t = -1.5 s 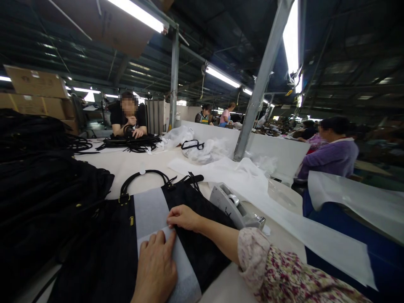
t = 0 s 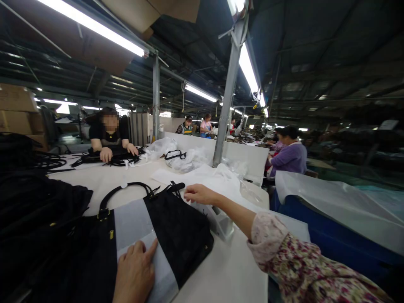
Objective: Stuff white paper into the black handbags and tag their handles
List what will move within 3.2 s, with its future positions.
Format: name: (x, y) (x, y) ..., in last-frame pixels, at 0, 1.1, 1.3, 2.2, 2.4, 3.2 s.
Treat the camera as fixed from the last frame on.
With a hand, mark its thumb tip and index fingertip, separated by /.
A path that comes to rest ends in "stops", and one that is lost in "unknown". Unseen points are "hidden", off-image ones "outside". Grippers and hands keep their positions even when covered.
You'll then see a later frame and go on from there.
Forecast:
piece of clear tape: hidden (236, 250) (193, 260) (121, 253) (122, 251) (121, 257)
right hand: (185, 199)/(185, 202) (238, 249)/(239, 252) (188, 249)/(188, 251) (121, 246)/(120, 248) (121, 245)/(120, 248) (121, 250)/(124, 234)

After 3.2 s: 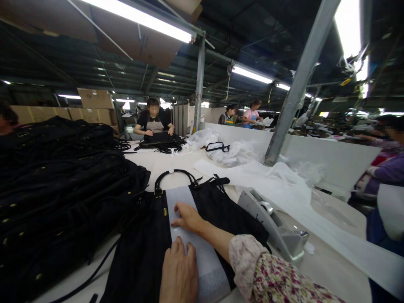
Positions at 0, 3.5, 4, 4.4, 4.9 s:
black handbag with white paper band: (186, 242) (186, 242) (190, 227) (192, 215) (196, 209)
piece of clear tape: (174, 230) (177, 218) (177, 218) (177, 218) hidden
left hand: (187, 259)/(190, 247) (132, 238)/(131, 222) unknown

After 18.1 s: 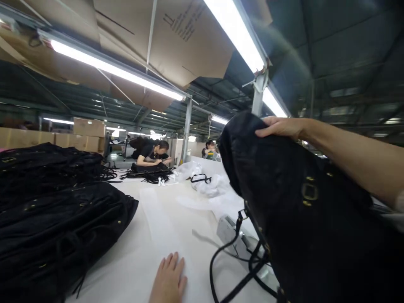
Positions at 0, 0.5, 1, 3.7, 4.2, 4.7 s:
black handbag with gold buckles: hidden hidden (263, 196) (173, 285) (176, 285) (176, 281)

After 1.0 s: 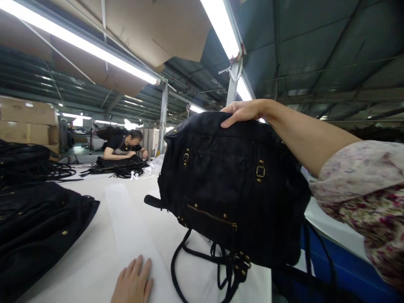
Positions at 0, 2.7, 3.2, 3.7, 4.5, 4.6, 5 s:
black handbag with gold buckles: (230, 185) (133, 293) (136, 292) (137, 286) (140, 245) (142, 245) (144, 243)
right hand: (220, 129)/(219, 128) outside outside outside (148, 211)/(150, 208) (150, 210)/(149, 207) (150, 203)/(149, 199)

